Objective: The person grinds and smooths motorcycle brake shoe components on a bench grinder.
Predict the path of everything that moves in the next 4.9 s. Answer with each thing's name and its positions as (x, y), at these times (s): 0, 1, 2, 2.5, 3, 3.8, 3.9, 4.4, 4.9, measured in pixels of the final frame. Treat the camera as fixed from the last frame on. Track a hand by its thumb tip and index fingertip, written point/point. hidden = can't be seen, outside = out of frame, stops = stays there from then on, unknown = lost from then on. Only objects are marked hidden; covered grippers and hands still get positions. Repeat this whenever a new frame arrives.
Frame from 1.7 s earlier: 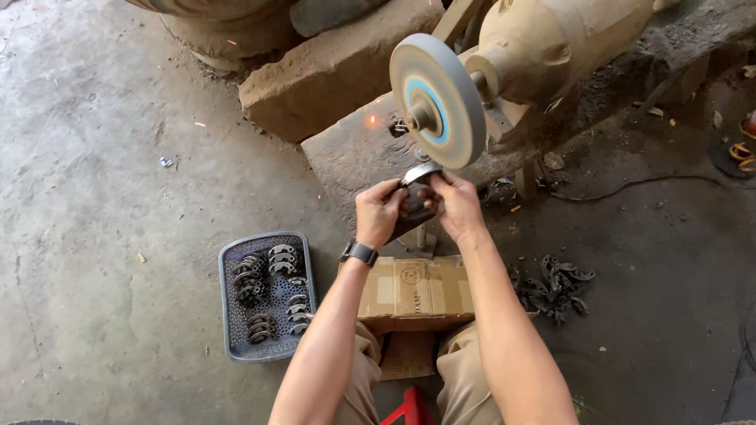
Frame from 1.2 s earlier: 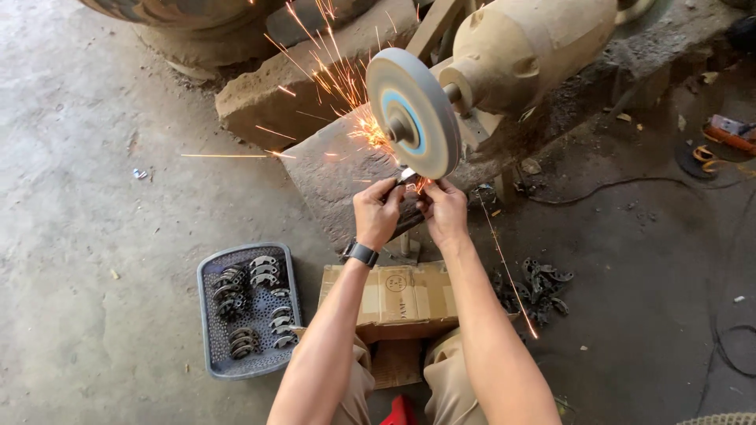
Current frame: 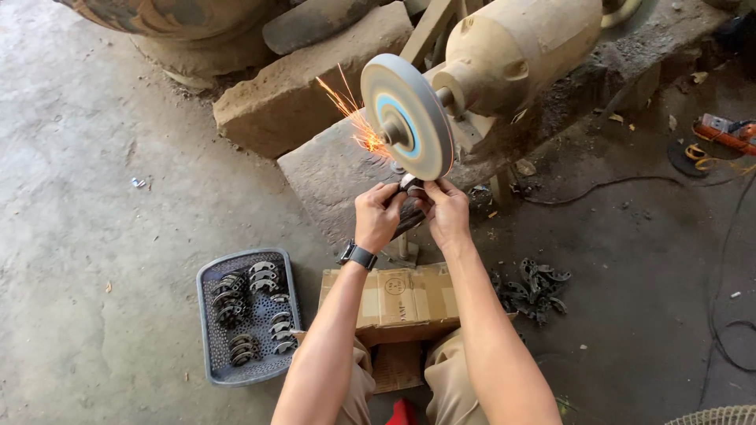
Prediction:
left hand: (402, 194)/(399, 185) (389, 199)/(388, 189) (380, 194)/(378, 185) (393, 195)/(391, 190) stops
right hand: (429, 177)/(423, 173) (416, 183)/(409, 177) (409, 181)/(402, 173) (418, 176)/(410, 170) stops

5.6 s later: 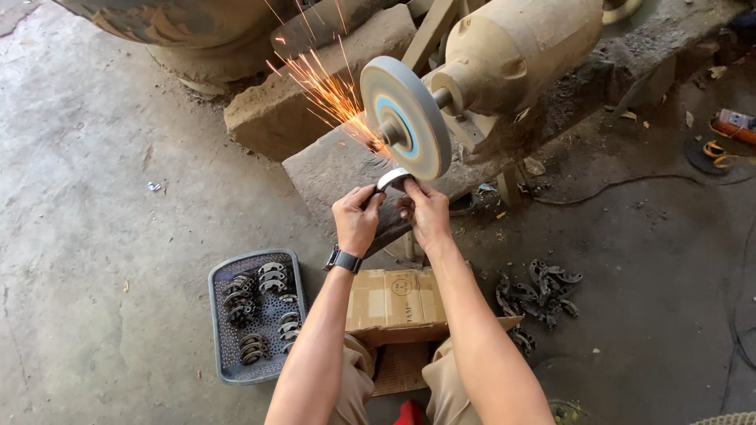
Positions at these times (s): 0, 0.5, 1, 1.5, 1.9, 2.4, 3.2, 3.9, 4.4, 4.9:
curved metal brake shoe: (393, 177) (378, 179) (394, 186) (401, 182) (408, 179) (414, 180) (418, 183) (401, 176) (429, 180) (424, 178)
left hand: (382, 194)/(377, 186) (362, 197)/(357, 190) (375, 199)/(373, 189) (392, 199)/(389, 196) (404, 199)/(403, 198) (412, 193)/(411, 193) (417, 188)/(415, 189) (389, 198)/(388, 193) (411, 184)/(412, 185) (410, 183)/(411, 188)
right hand: (409, 180)/(402, 175) (393, 183)/(386, 180) (406, 192)/(400, 185) (420, 182)/(414, 178) (427, 173)/(420, 171) (437, 171)/(432, 167) (438, 172)/(436, 168) (416, 175)/(412, 173) (442, 188)/(434, 188) (440, 179)/(432, 177)

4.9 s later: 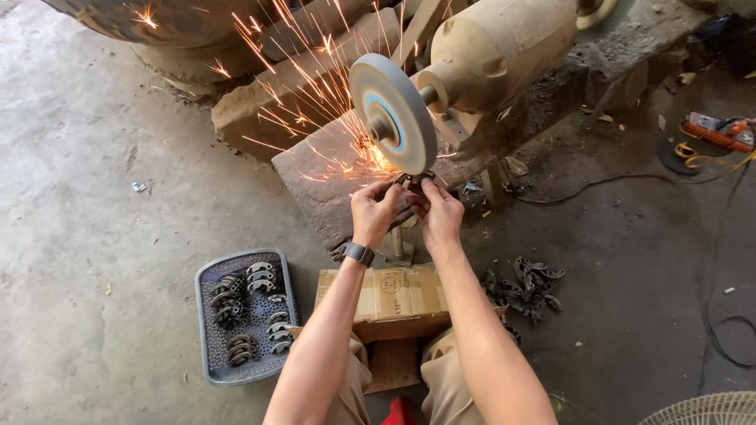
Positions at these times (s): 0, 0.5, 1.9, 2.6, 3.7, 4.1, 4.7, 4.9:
curved metal brake shoe: (412, 179) (395, 183) (377, 189) (341, 242) (377, 183) (372, 184) (369, 181) (366, 184)
left hand: (398, 184)/(400, 189) (392, 201)/(394, 201) (359, 206)/(357, 198) (344, 274)/(347, 261) (366, 201)/(367, 202) (363, 198)/(363, 196) (356, 197)/(354, 192) (357, 195)/(355, 194)
right hand: (428, 181)/(420, 179) (411, 177)/(405, 180) (390, 186)/(382, 186) (348, 229)/(338, 237) (393, 186)/(389, 181) (392, 185)/(389, 180) (384, 185)/(380, 180) (387, 187)/(382, 183)

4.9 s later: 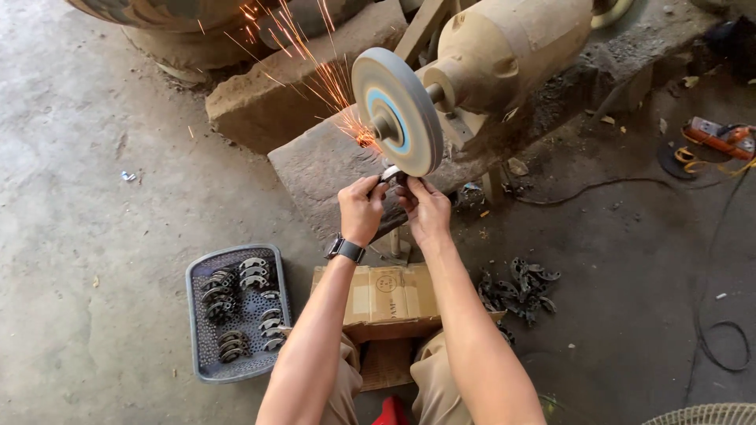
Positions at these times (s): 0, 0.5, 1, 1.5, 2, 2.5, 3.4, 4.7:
curved metal brake shoe: (391, 174) (391, 179) (404, 173) (392, 176) (399, 178) (402, 172) (358, 240) (275, 304)
left hand: (383, 185)/(381, 183) (374, 195)/(373, 187) (394, 190)/(394, 186) (386, 190)/(385, 186) (388, 195)/(389, 194) (393, 189)/(392, 185) (358, 279)/(363, 270) (287, 309)/(281, 307)
right hand: (412, 178)/(406, 174) (405, 183)/(400, 178) (420, 177)/(415, 170) (413, 176)/(408, 171) (414, 182)/(409, 175) (418, 177)/(413, 171) (367, 223)/(353, 226) (284, 280)/(279, 274)

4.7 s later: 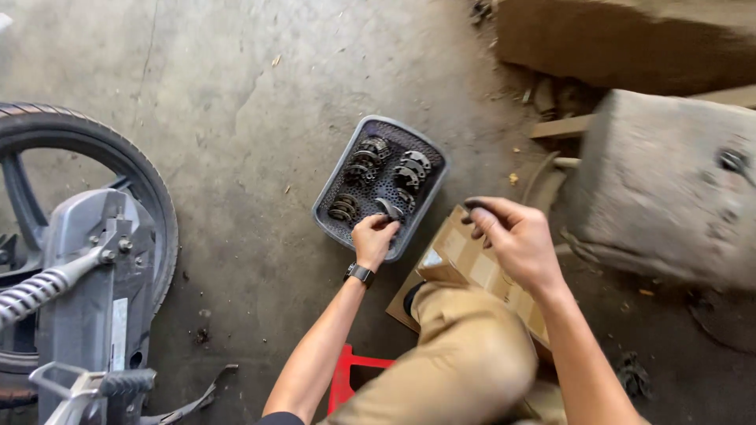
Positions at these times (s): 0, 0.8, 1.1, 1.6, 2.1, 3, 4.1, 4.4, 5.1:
curved metal brake shoe: (389, 209) (377, 154) hidden hidden hidden hidden (520, 307) stops
curved metal brake shoe: hidden hidden hidden hidden (605, 401) (633, 378) (659, 242) (649, 237) (652, 229)
left hand: (398, 222)/(391, 214) (381, 171)/(373, 166) (392, 164)/(387, 156) (673, 350)/(688, 334) outside outside/(713, 410) (650, 250)/(628, 245) (654, 245)/(648, 244) (653, 236)/(648, 230)
right hand: (478, 213)/(469, 200) (458, 198)/(451, 193) (487, 205)/(481, 199) (742, 354)/(713, 336) (602, 398)/(601, 395) (634, 381)/(625, 385) (663, 250)/(661, 244) (647, 244)/(642, 237) (659, 243)/(658, 232)

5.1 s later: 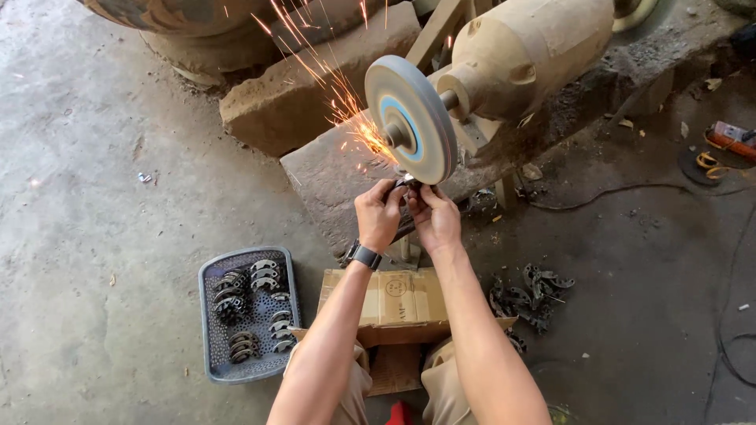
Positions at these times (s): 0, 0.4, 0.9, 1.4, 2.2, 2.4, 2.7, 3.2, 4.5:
left hand: (400, 188)/(397, 185) (402, 190)/(401, 185) (401, 191)/(400, 187) (406, 195)/(403, 191) (409, 196)/(408, 192) (390, 199)/(389, 190) (401, 203)/(398, 196) (402, 198)/(399, 189) (414, 203)/(408, 205)

